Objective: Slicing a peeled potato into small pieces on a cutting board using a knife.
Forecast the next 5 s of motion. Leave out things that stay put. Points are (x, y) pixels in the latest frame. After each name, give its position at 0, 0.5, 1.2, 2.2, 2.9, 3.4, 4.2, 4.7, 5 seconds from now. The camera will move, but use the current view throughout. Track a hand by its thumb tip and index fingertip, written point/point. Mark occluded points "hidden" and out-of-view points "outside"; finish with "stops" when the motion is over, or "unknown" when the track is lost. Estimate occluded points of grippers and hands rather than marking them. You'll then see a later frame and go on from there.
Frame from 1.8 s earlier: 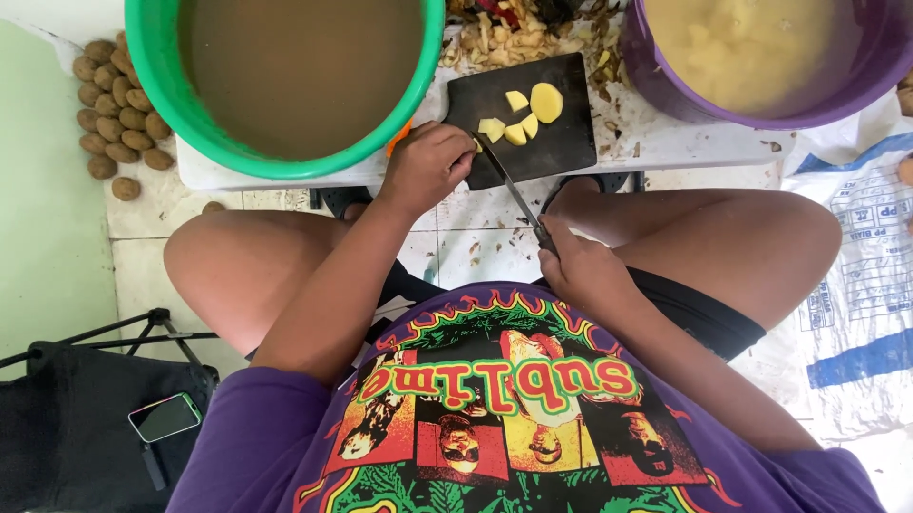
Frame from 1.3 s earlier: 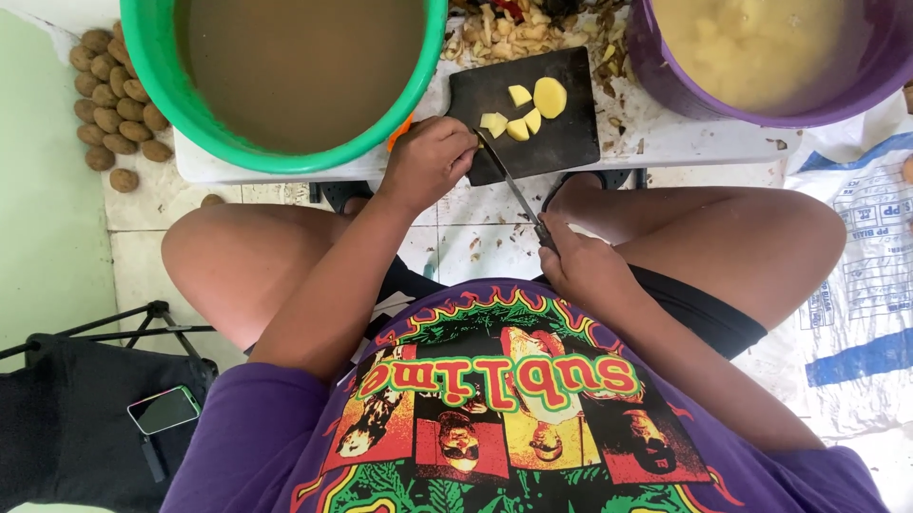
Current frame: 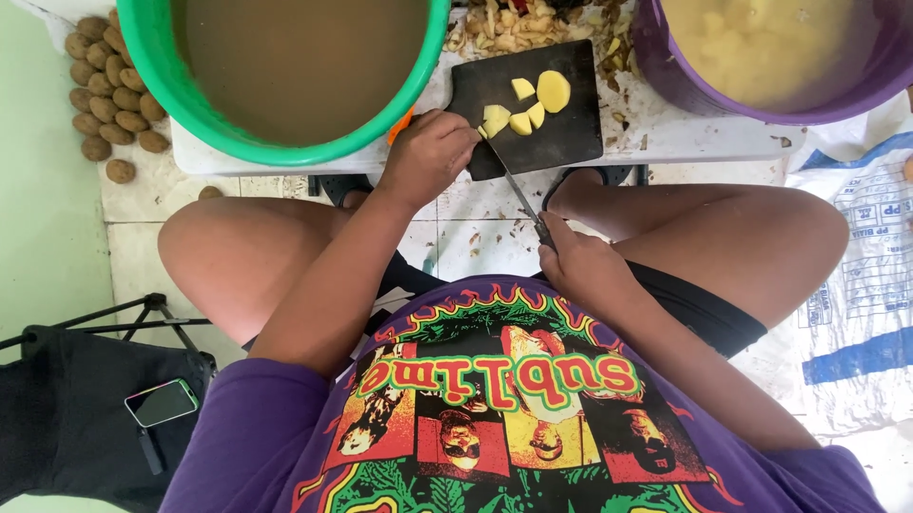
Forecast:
kitchen knife: (524, 200) (524, 197) (524, 201) (524, 202) (550, 188) (579, 168) (571, 160) (529, 189) (533, 184)
peeled potato wedge: (521, 124) (521, 124) (521, 124) (521, 124) (521, 124) (521, 124) (529, 148) (480, 133) (483, 133)
left hand: (473, 136)/(473, 139) (471, 139)/(472, 139) (471, 139)/(473, 138) (470, 139)/(469, 141) (485, 131)/(485, 131) (521, 140)/(518, 113) (527, 154)/(531, 141) (481, 151)/(474, 128) (475, 144)/(477, 130)
right hand: (541, 251)/(546, 219) (545, 252)/(547, 220) (544, 250)/(546, 221) (543, 252)/(546, 222) (565, 244)/(572, 203) (580, 221)/(589, 183) (575, 217)/(583, 179) (542, 238)/(547, 205) (544, 229)/(550, 201)

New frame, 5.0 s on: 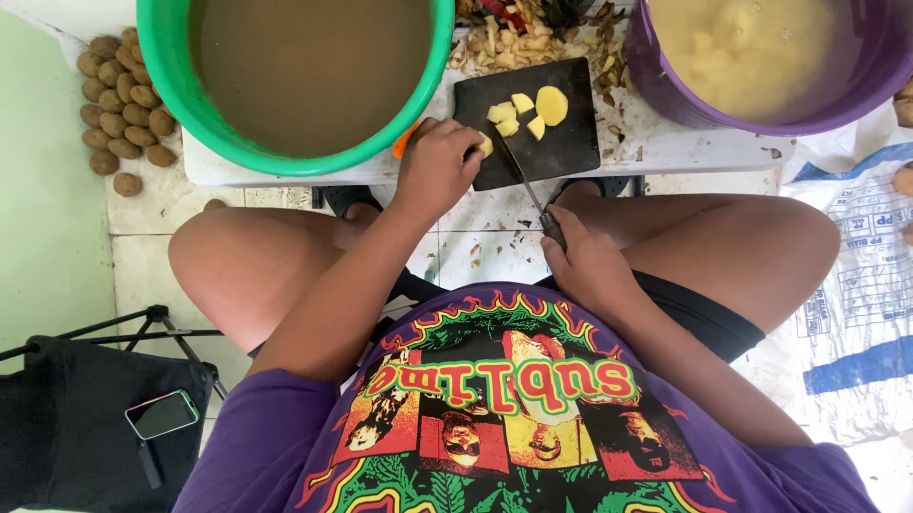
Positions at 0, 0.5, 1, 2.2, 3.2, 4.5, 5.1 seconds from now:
kitchen knife: (532, 194) (522, 194) (522, 194) (526, 198) (521, 196) (516, 181) (500, 167)
right hand: (544, 237)/(548, 210) (540, 235)/(543, 213) (538, 236)/(543, 213) (542, 247)/(550, 224) (541, 244)/(544, 221) (533, 224)/(540, 208) (514, 208)/(521, 193)

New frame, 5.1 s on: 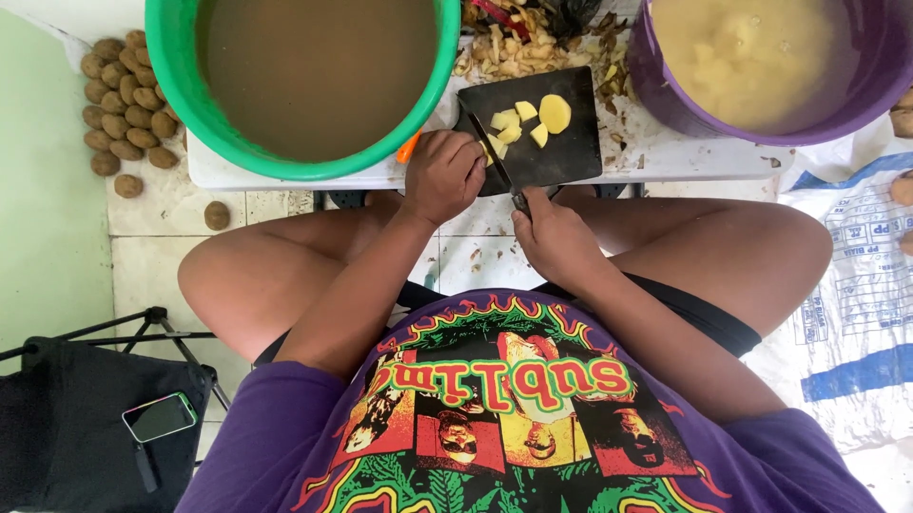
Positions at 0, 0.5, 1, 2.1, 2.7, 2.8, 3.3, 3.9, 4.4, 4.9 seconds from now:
kitchen knife: (504, 172) (502, 177) (522, 202) stops
right hand: (517, 212)/(524, 198) (515, 215)/(526, 207) (535, 249)/(550, 238) (529, 242)/(540, 226) (538, 248)/(547, 231) (534, 249)/(545, 231) (535, 247)/(544, 229) (535, 253)/(545, 237) (529, 256)/(545, 244) (534, 252)/(545, 234)

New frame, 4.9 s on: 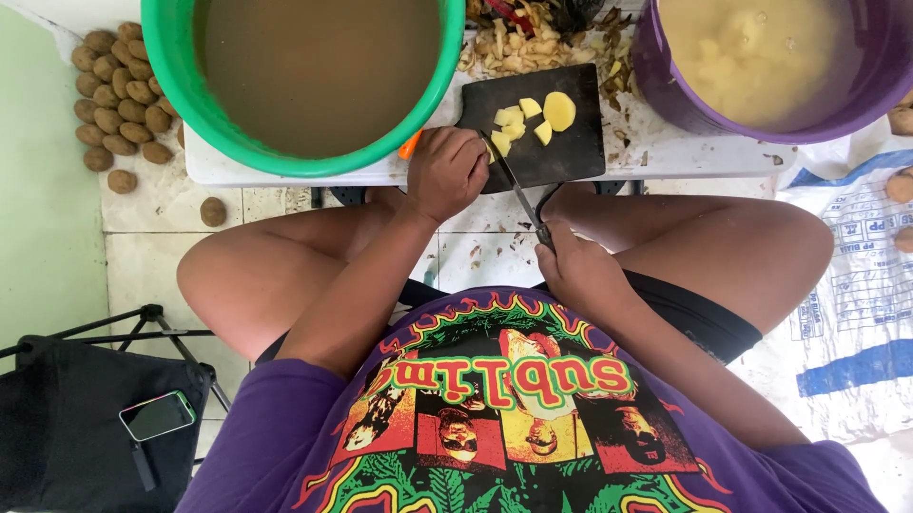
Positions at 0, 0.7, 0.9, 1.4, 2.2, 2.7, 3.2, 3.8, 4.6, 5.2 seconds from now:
kitchen knife: (524, 201) (523, 203) (522, 204) (526, 205) (526, 206) (528, 210) (546, 210) (529, 213) (539, 188) (560, 183)
left hand: (486, 156)/(483, 148) (486, 155)/(484, 149) (487, 154)/(483, 150) (487, 154)/(483, 150) (486, 155)/(483, 151) (485, 154)/(481, 153) (485, 159)/(486, 146) (479, 156)/(479, 144) (482, 156)/(480, 138) (498, 155)/(515, 108)
right hand: (539, 250)/(549, 231) (539, 250)/(548, 235) (539, 250)/(548, 239) (539, 251)/(552, 238) (540, 248)/(546, 234) (542, 250)/(550, 237) (565, 255)/(568, 239) (543, 249)/(551, 236) (549, 230)/(551, 214) (569, 227)/(574, 209)

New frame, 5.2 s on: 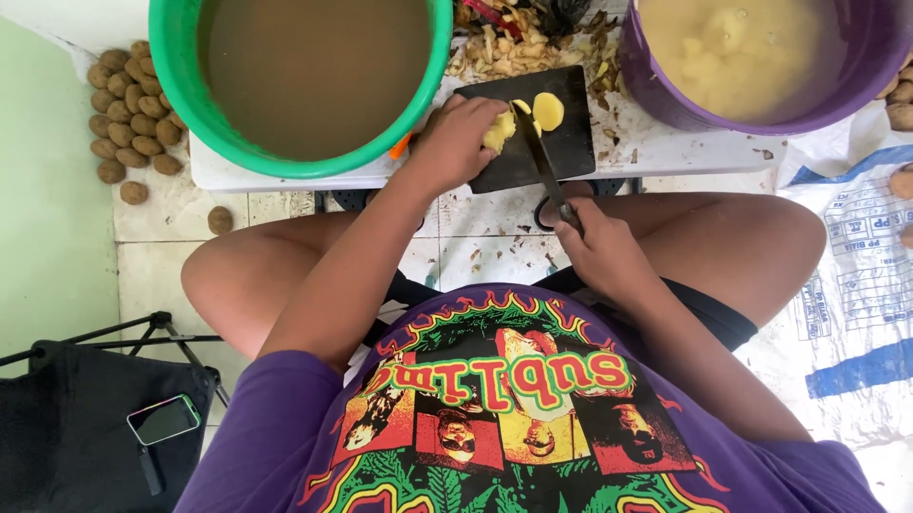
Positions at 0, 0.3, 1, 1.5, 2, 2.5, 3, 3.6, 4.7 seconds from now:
kitchen knife: (549, 180) (549, 176) (540, 182) (539, 182) (538, 185) (542, 181) (540, 180) (543, 170) (563, 165)
bunch of thin potato slices: (499, 130) (500, 128) (499, 133) (502, 138) (504, 142) (508, 137) outside hidden hidden
left hand: (490, 155)/(505, 109) (490, 153)/(510, 104) (493, 154)/(511, 103) (488, 153)/(517, 124) (494, 151)/(507, 142) (490, 148)/(504, 143) (691, 4)/(649, 11) (498, 89)/(519, 72) unknown
right hand: (559, 221)/(565, 205) (561, 221)/(567, 208) (562, 207)/(561, 225) (565, 209)/(560, 223) (560, 212)/(545, 211) (561, 205)/(549, 219) (564, 205)/(561, 220) (561, 201)/(560, 215) (581, 192)/(572, 210)

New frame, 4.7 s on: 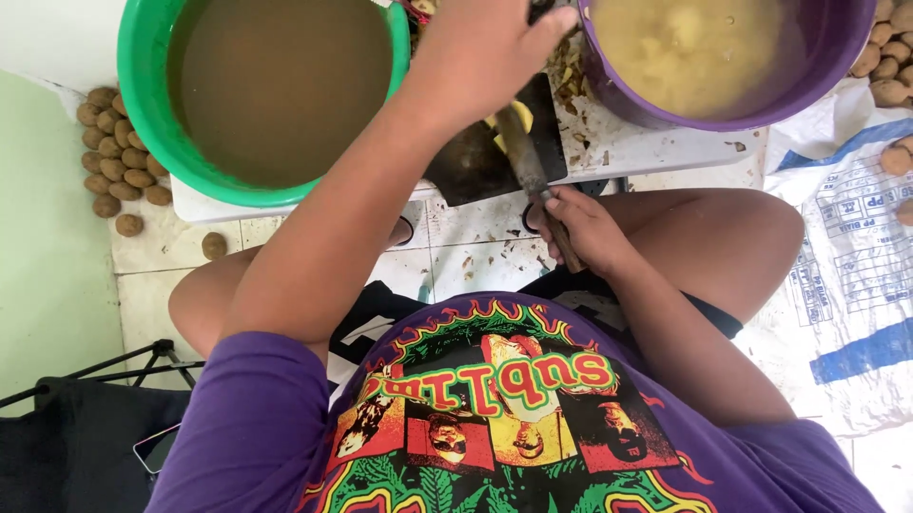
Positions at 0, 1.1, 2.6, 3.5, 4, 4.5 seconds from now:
kitchen knife: (531, 174) (556, 140) (504, 198) (499, 202) (500, 205) (516, 205)
peeled potato wedge: (501, 144) (493, 147) (466, 150) (467, 150) stops
right hand: (551, 199)/(543, 218) (564, 193)/(549, 183) (521, 240)/(523, 212) (513, 246)/(516, 221) (515, 247)/(519, 214) (540, 254)/(534, 231)

